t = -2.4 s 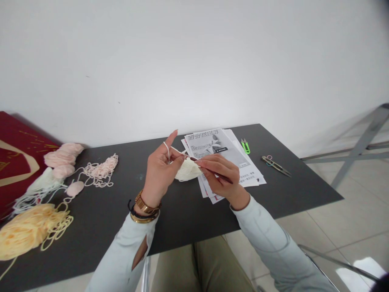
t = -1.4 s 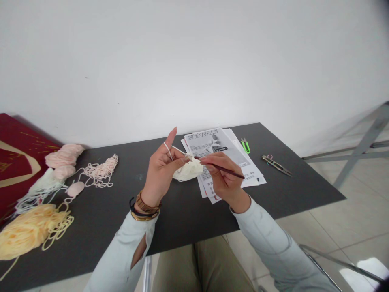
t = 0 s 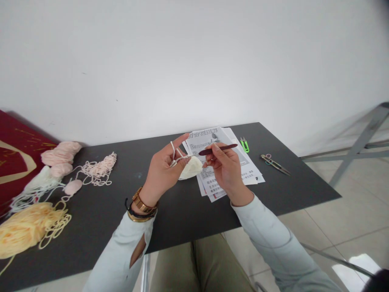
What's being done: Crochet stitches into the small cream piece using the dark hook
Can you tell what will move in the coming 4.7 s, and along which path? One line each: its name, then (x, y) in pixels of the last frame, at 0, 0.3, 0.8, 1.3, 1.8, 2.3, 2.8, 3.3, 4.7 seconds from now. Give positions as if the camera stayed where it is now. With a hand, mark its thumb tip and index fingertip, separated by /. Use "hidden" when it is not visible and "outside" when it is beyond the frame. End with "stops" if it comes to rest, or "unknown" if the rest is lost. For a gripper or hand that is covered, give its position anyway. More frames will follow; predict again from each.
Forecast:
dark red crochet hook: (215, 150) (205, 153) (207, 166) (210, 156) (218, 151) (219, 151) stops
small cream crochet piece: (189, 161) (193, 162) (188, 161) (189, 162) (188, 163) (187, 164) (187, 167) stops
left hand: (191, 160)/(187, 135) (195, 158)/(184, 133) (190, 155)/(170, 137) (188, 157)/(182, 132) (188, 157)/(181, 131) (188, 160)/(183, 134) (189, 165)/(188, 138) (189, 167)/(190, 141) (191, 169)/(193, 143)
right hand: (213, 145)/(208, 148) (206, 148)/(201, 151) (197, 164)/(191, 157) (205, 157)/(202, 152) (216, 150)/(212, 147) (218, 150)/(214, 148) (219, 151)/(216, 150) stops

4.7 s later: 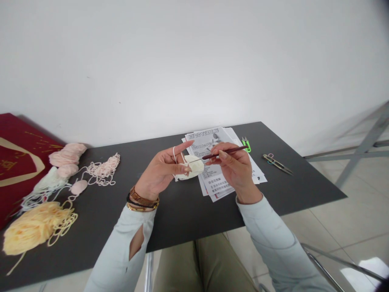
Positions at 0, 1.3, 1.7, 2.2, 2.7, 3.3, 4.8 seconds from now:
dark red crochet hook: (221, 152) (221, 149) (221, 151) (220, 151) (216, 150) (212, 150) (216, 149)
left hand: (191, 169)/(193, 143) (192, 166)/(192, 141) (193, 165)/(192, 139) (193, 166)/(192, 140) (195, 165)/(191, 141) (196, 161)/(191, 140) (194, 163)/(188, 136)
right hand: (220, 151)/(216, 152) (220, 147)/(217, 148) (220, 149)/(217, 149) (222, 148)/(219, 149) (217, 145)/(212, 148) (211, 145)/(206, 148) (217, 143)/(212, 147)

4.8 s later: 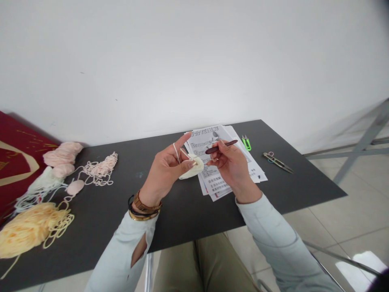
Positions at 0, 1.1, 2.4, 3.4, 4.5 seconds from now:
dark red crochet hook: (218, 148) (217, 150) (209, 155) (211, 152) (213, 150)
left hand: (196, 162)/(190, 134) (199, 169)/(197, 139) (196, 161)/(193, 135) (197, 159)/(192, 136) (195, 159)/(186, 130)
right hand: (219, 141)/(214, 146) (218, 141)/(213, 148) (210, 153)/(206, 152) (212, 148)/(208, 146) (213, 147)/(209, 148)

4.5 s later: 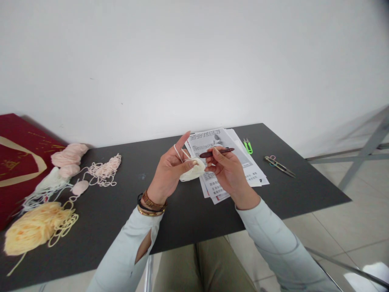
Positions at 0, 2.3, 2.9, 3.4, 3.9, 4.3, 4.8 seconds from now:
left hand: (196, 161)/(188, 133) (196, 163)/(175, 129) (196, 162)/(175, 127) (192, 164)/(174, 135) (192, 164)/(173, 137) (192, 165)/(175, 138) (193, 164)/(177, 137)

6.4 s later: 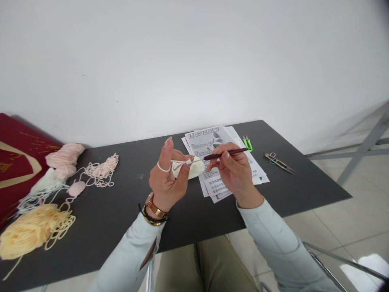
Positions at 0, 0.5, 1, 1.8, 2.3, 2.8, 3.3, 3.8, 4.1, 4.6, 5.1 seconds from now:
small cream crochet piece: (190, 163) (190, 163) (190, 163) (198, 164) (199, 165) (201, 168) (200, 168) (198, 170) stops
left hand: (192, 164)/(168, 141) (192, 165)/(168, 143) (192, 165)/(170, 142) (200, 165)/(180, 127) (200, 167)/(182, 127) (202, 172)/(188, 127) (202, 173)/(190, 130) (200, 177)/(194, 133) (198, 180)/(200, 139) (198, 180)/(196, 136) (199, 179)/(197, 134)
right hand: (224, 152)/(219, 153) (225, 152)/(221, 153) (225, 151)/(222, 152) (223, 144)/(218, 148) (223, 145)/(218, 148) (225, 148)/(220, 151) (225, 150)/(221, 151) (227, 152)/(223, 154) stops

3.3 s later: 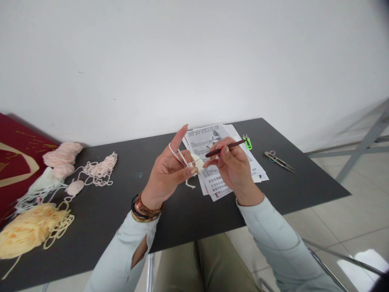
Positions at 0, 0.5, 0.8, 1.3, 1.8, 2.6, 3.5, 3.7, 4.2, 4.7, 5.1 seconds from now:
dark red crochet hook: (222, 149) (224, 150) (226, 152) (227, 152) (226, 152) (224, 150) (220, 149) (213, 150) (215, 149) (223, 148) (228, 149)
left hand: (199, 170)/(187, 126) (197, 174)/(191, 129) (195, 177)/(197, 136) (196, 177)/(193, 133) (196, 176)/(194, 131) (197, 172)/(192, 130) (198, 166)/(178, 124) (198, 163)/(165, 120) (197, 161)/(170, 120) (198, 166)/(181, 125) (199, 170)/(187, 128)
right hand: (223, 146)/(219, 149) (225, 149)/(221, 151) (227, 151)/(223, 153) (228, 149)/(224, 152) (227, 149)/(223, 151) (225, 148)/(222, 150) (218, 146)/(216, 148) (212, 145)/(212, 151) (216, 140)/(212, 150) (222, 138)/(220, 149) (229, 140)/(226, 150)

